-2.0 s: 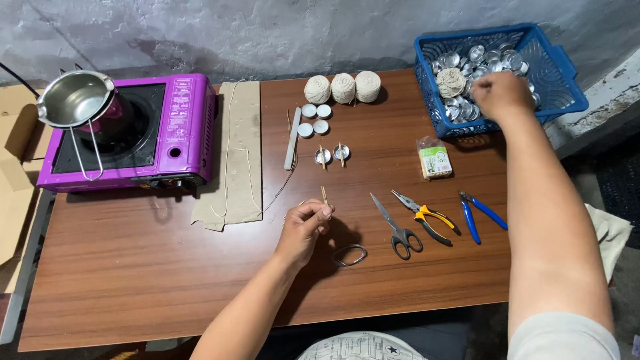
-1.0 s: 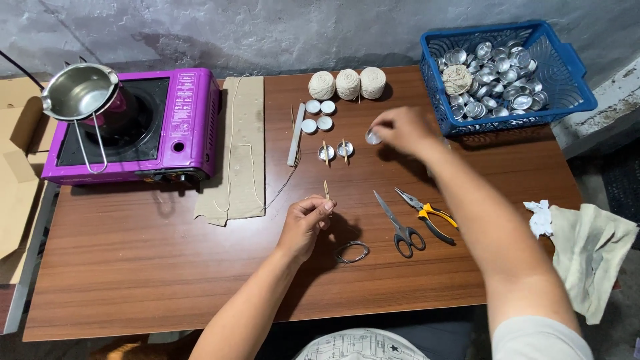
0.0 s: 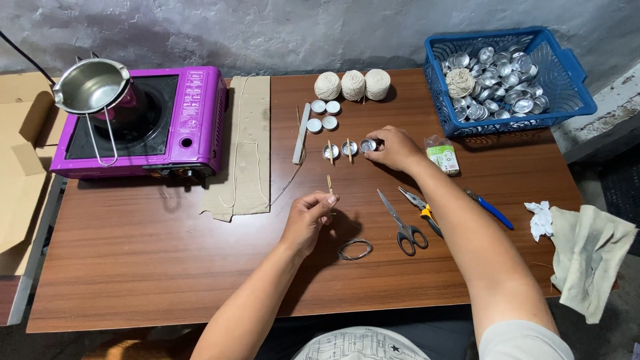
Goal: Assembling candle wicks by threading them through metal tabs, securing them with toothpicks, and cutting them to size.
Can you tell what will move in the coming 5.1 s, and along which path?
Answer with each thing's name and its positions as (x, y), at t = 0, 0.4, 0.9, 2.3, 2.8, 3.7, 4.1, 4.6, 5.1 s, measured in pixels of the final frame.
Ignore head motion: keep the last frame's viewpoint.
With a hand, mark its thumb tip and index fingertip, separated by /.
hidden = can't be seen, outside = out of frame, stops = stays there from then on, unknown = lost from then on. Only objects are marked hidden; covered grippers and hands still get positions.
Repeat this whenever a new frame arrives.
bound toothpick wick holder: (330, 189) (329, 187) (325, 186) (368, 147) stops
short white wick piece: hidden hidden hidden hidden (331, 215) (331, 215) (331, 215) (330, 215) (347, 198)
left hand: (336, 199)/(338, 202) (335, 196)/(337, 196) (332, 192)/(334, 189) (337, 200)/(336, 195) (297, 184)/(297, 199) (321, 205)/(322, 199) (314, 208)/(309, 201) (305, 204)/(303, 203) (299, 203)/(299, 200)
right hand: (368, 155)/(368, 136) (367, 152)/(376, 121) (331, 203)/(328, 206) (368, 160)/(371, 169) (364, 182)/(359, 182) (446, 145)/(441, 141) (356, 201)/(352, 197) (333, 214)/(337, 212) (351, 200)/(352, 197)

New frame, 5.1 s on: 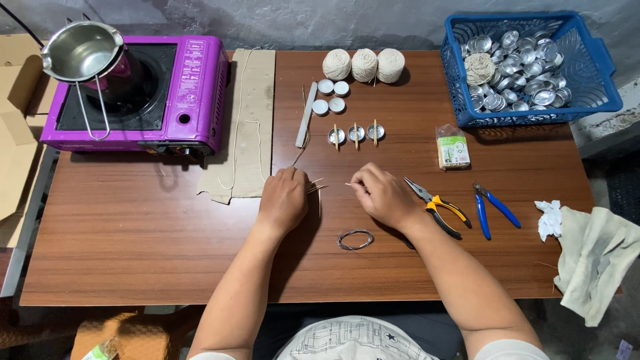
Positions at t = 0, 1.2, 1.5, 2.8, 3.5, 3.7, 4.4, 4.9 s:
pair of wooden toothpicks: (317, 186) (328, 183) (331, 184) (340, 190) (340, 190) (340, 186) (351, 194) (351, 195)
single wooden toothpick: hidden (340, 208) (336, 237) stops
left hand: (300, 188)/(300, 184) (334, 180)/(335, 175) (334, 180)/(335, 174) (340, 197)/(341, 192) (339, 197)/(338, 192) (341, 192)/(342, 188) (350, 203)/(354, 201) (351, 203)/(355, 202)

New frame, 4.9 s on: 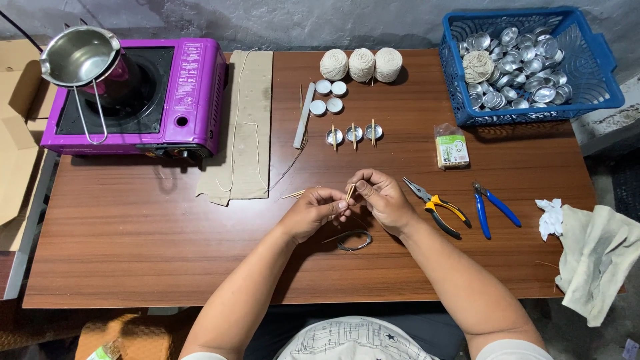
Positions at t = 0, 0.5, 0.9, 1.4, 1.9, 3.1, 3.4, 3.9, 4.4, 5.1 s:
right hand: (356, 179)/(352, 178) (354, 180)/(351, 179) (355, 183)/(350, 176) (353, 188)/(347, 176) (351, 193)/(345, 186) (350, 192)/(342, 188) (347, 193)/(344, 195) (348, 194)/(350, 198) (347, 187)/(343, 194) (349, 190)/(344, 193)

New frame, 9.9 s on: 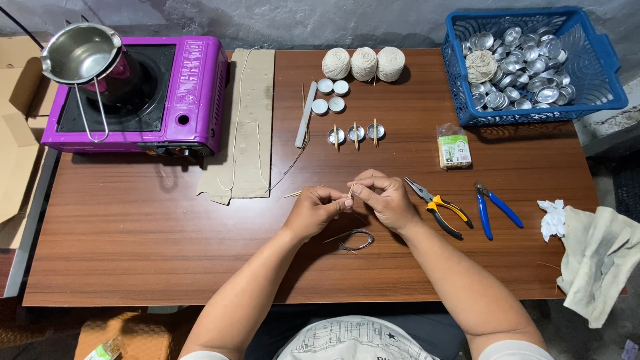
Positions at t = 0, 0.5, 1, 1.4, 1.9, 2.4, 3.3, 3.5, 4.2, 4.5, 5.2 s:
short white wick piece: (351, 190) (351, 192) (344, 193) (343, 194) (342, 193) (345, 189) (344, 188) (345, 189) (350, 198) (350, 201) (351, 205)
coil of thin wire: (356, 240) (356, 240) (356, 240) (356, 240) (356, 240) (356, 240) (358, 218) (358, 208) (356, 204) (359, 210) (364, 223)
left hand: (352, 202)/(350, 197) (352, 203)/(352, 199) (344, 197)/(343, 194) (341, 199)/(339, 197) (341, 197)/(340, 194) (344, 196)/(347, 195) (342, 192)/(343, 193) (345, 195)/(346, 195) (347, 202)/(349, 202) (349, 206)/(350, 207) (352, 211)/(354, 212)
right hand: (351, 187)/(347, 190) (351, 189)/(349, 192) (347, 193)/(342, 192) (347, 193)/(344, 193) (345, 193)/(343, 194) (356, 181)/(348, 177) (363, 188)/(356, 191) (363, 183)/(355, 178) (351, 195)/(356, 190) (353, 198)/(343, 196) (351, 200)/(348, 202)

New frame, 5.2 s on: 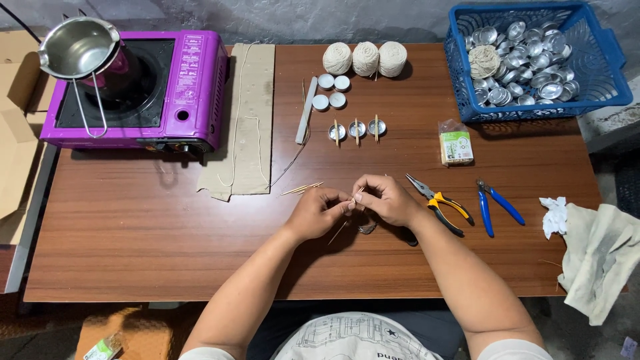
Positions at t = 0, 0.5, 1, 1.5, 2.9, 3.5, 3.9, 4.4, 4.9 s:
short white wick piece: (353, 201) (350, 194) (349, 189) (346, 189) (344, 201) (345, 197) (346, 199) (345, 195) (347, 192)
pair of wooden toothpicks: (353, 200) (349, 191) (349, 187) (346, 186) (342, 199) (347, 193) (349, 195) (348, 190) (347, 189)
coil of thin wire: (366, 219) (369, 223) (375, 210) (371, 206) hidden hidden hidden hidden hidden
left hand: (354, 207)/(356, 208) (349, 198)/(351, 199) (347, 197)/(348, 188) (342, 188)/(345, 183) (345, 203)/(346, 204) (344, 197)/(348, 195) (345, 201)/(348, 198) (347, 197)/(348, 194) (347, 190)/(349, 186)
right hand: (353, 195)/(350, 197) (354, 186)/(347, 190) (356, 187)/(352, 190) (361, 182)/(356, 189) (345, 193)/(347, 196) (349, 189)/(347, 193) (349, 189)/(347, 192) (353, 199)/(349, 180) (351, 189)/(350, 187)

